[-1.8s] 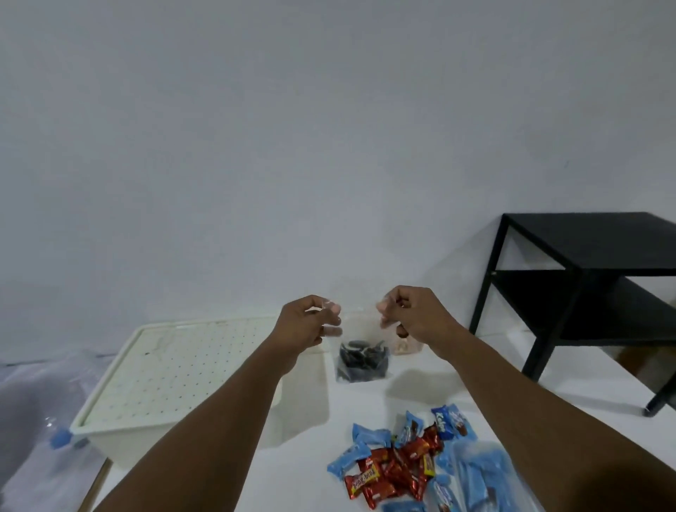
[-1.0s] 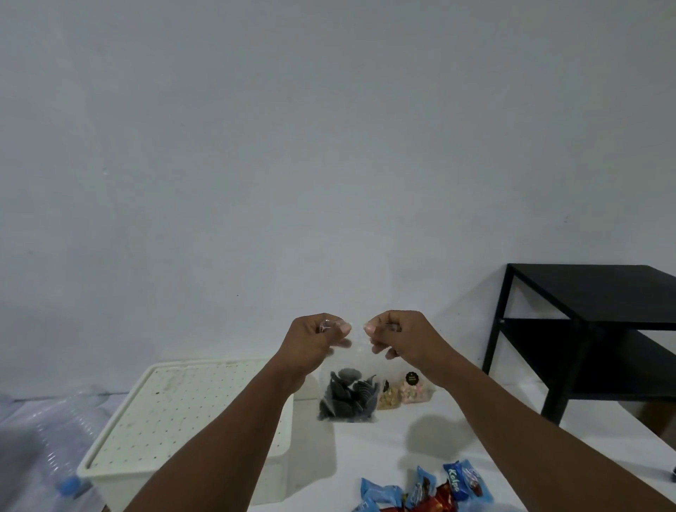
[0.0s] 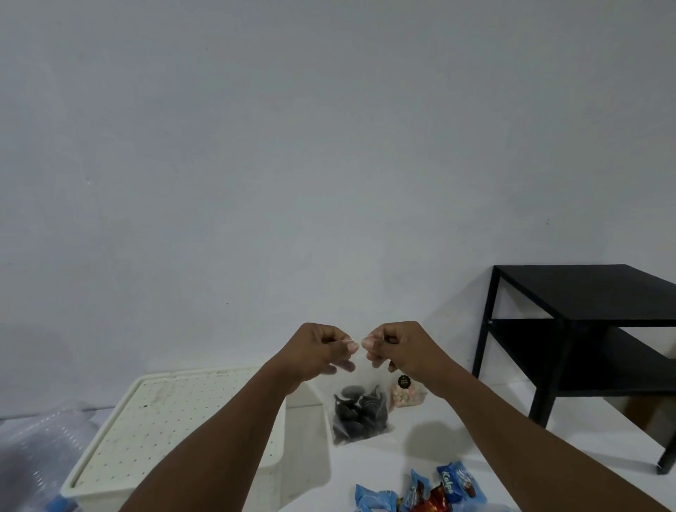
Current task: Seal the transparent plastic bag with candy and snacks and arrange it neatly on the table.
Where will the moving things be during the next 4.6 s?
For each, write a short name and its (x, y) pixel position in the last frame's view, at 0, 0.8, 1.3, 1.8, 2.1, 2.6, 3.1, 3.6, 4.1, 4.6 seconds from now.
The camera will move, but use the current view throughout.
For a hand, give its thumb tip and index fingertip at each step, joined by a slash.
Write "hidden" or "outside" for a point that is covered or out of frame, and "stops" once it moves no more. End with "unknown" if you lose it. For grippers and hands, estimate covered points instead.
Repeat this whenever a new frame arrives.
clear bag of dark snacks: (359, 404) (368, 399) (344, 388) (350, 393) (346, 388) (372, 386) (349, 391) (358, 401) (365, 412) (357, 422)
left hand: (359, 345)/(352, 351) (349, 340)/(341, 348) (340, 342)/(331, 351) (339, 338)/(334, 346) (356, 345)/(349, 346) (345, 354)/(349, 341) (346, 338)/(344, 345) (339, 334)/(335, 341) (339, 368)/(341, 368) (341, 386)/(342, 384)
right hand: (366, 338)/(365, 345) (363, 336)/(370, 346) (368, 329)/(369, 337) (374, 325)/(379, 331) (375, 319)/(384, 347) (365, 360)/(366, 361) (372, 342)/(377, 347) (385, 342)/(381, 334) (396, 369)/(385, 363) (383, 392)/(375, 382)

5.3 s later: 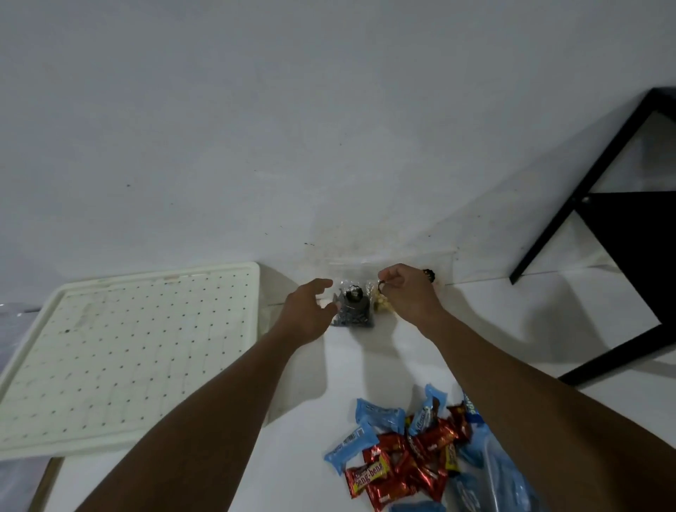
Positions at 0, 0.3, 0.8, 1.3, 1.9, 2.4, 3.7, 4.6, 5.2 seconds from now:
clear bag of golden chips: hidden outside outside outside outside outside (306, 460) (318, 465) (343, 467)
left hand: (338, 305)/(331, 284) (369, 387)/(360, 362) outside outside outside outside (259, 384)/(256, 378) (293, 375)/(285, 380) (339, 385)/(320, 379)
right hand: (387, 288)/(379, 279) (404, 370)/(397, 364) outside outside outside outside (307, 388)/(332, 392) (332, 369)/(334, 369) (377, 366)/(377, 365)

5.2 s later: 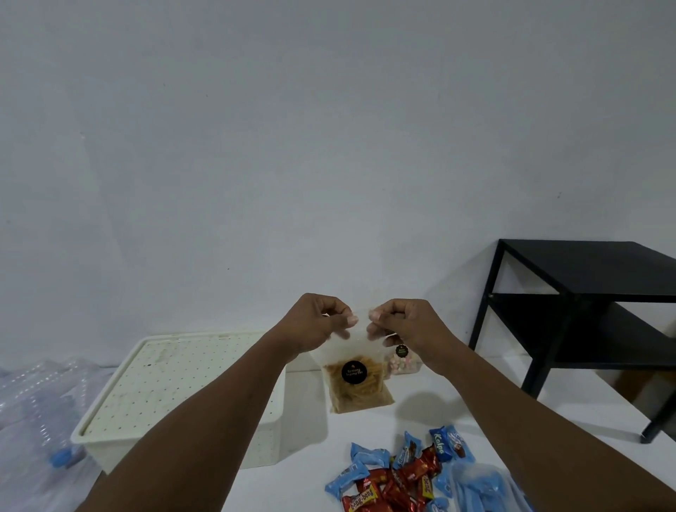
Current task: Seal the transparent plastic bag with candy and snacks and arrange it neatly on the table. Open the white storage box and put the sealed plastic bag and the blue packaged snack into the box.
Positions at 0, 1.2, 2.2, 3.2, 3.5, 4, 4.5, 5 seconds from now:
clear bag of golden chips: (356, 378) (352, 363) (376, 402) (393, 371) stops
white perforated box lid: (184, 385) (184, 385) (184, 385) (184, 385) (184, 385) (184, 385) (184, 385) (210, 382)
left hand: (358, 319)/(349, 325) (333, 308)/(330, 315) (364, 365)/(372, 361) (391, 376)/(382, 361) (395, 402)/(382, 384) (340, 399)/(326, 374) (212, 408)/(188, 393) (154, 415)/(132, 398)
right hand: (371, 312)/(371, 319) (360, 309)/(364, 315) (408, 373)/(401, 366) (414, 363)/(410, 358) (410, 392)/(408, 388) (364, 387)/(360, 378) (267, 390)/(270, 376) (247, 392)/(261, 377)

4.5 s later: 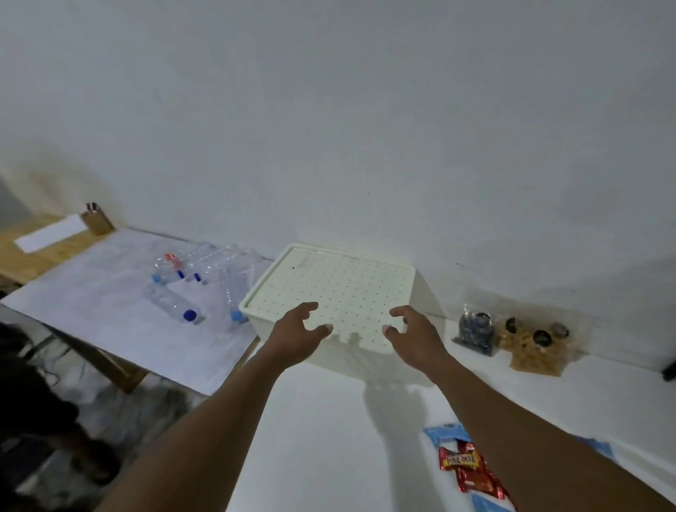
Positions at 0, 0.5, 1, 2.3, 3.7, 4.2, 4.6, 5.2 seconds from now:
clear bag of dark snacks: (476, 328) (476, 328) (476, 328) (476, 328) (476, 328) (476, 328) (478, 329) (484, 340)
white perforated box lid: (333, 296) (340, 299) (346, 302) (323, 457) (328, 440) stops
left hand: (333, 325)/(316, 304) (291, 311)/(278, 291) (290, 309)/(272, 284) outside/(204, 469) (422, 417)/(421, 394) (498, 355)/(487, 340) (491, 347)/(485, 318) (485, 339)/(492, 322)
right hand: (385, 325)/(390, 312) (367, 318)/(382, 308) (374, 309)/(391, 301) outside (502, 455)/(514, 445) (561, 370)/(564, 359) (536, 353)/(538, 340) (540, 346)/(546, 338)

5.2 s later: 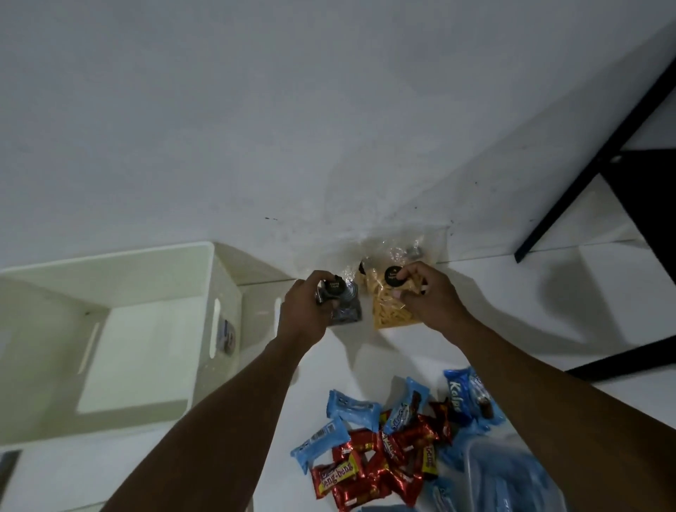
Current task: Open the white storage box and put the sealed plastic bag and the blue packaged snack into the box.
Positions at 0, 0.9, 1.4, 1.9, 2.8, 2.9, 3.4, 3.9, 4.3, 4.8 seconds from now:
clear bag of dark snacks: (339, 299) (82, 310) (156, 297) (149, 304) (149, 298) stops
clear bag of golden chips: (395, 297) (146, 295) (197, 286) (188, 294) (193, 290) stops
clear bag of small yellow snacks: (365, 273) (365, 273) (365, 273) (365, 273) (365, 273) (373, 275) (374, 282) (238, 262) (100, 312) (183, 316)
clear bag of pink candy: (416, 254) (416, 254) (416, 254) (416, 254) (416, 254) (415, 265) (410, 270) (270, 243) (115, 293) (176, 311)
left hand: (335, 305)/(336, 281) (37, 332)/(12, 305) (117, 308)/(123, 286) (122, 328)/(129, 313) (359, 300)/(359, 283) (365, 297)/(364, 278) (367, 293)/(374, 280) (203, 288)/(205, 273) (31, 346)/(24, 334) (131, 337)/(141, 324)
right hand: (394, 293)/(399, 281) (107, 311)/(105, 293) (183, 292)/(173, 281) (154, 294)/(168, 278) (426, 287)/(423, 273) (423, 281)/(419, 268) (414, 277)/(410, 269) (274, 255)/(261, 242) (127, 298)/(107, 294) (191, 311)/(178, 310)

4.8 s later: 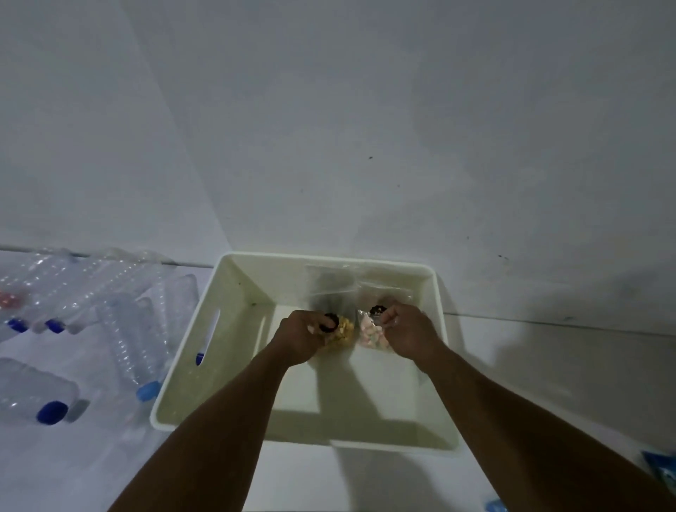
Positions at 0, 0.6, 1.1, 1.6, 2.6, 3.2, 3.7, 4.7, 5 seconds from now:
clear bag of small yellow snacks: (335, 327) (342, 339) (332, 330) stops
clear tub of light blue snack packs: outside outside outside outside outside outside (545, 338) (277, 328) (281, 339)
clear tub of dark blue snack packs: hidden hidden hidden outside outside outside outside (251, 377) (260, 377)
left hand: (322, 342)/(334, 331) (363, 337)/(366, 322) outside outside outside outside outside (229, 376)/(236, 335) (238, 379)/(242, 337)
right hand: (392, 330)/(379, 325) (454, 354)/(447, 337) outside outside outside outside outside (259, 359)/(267, 346) (266, 372)/(271, 355)

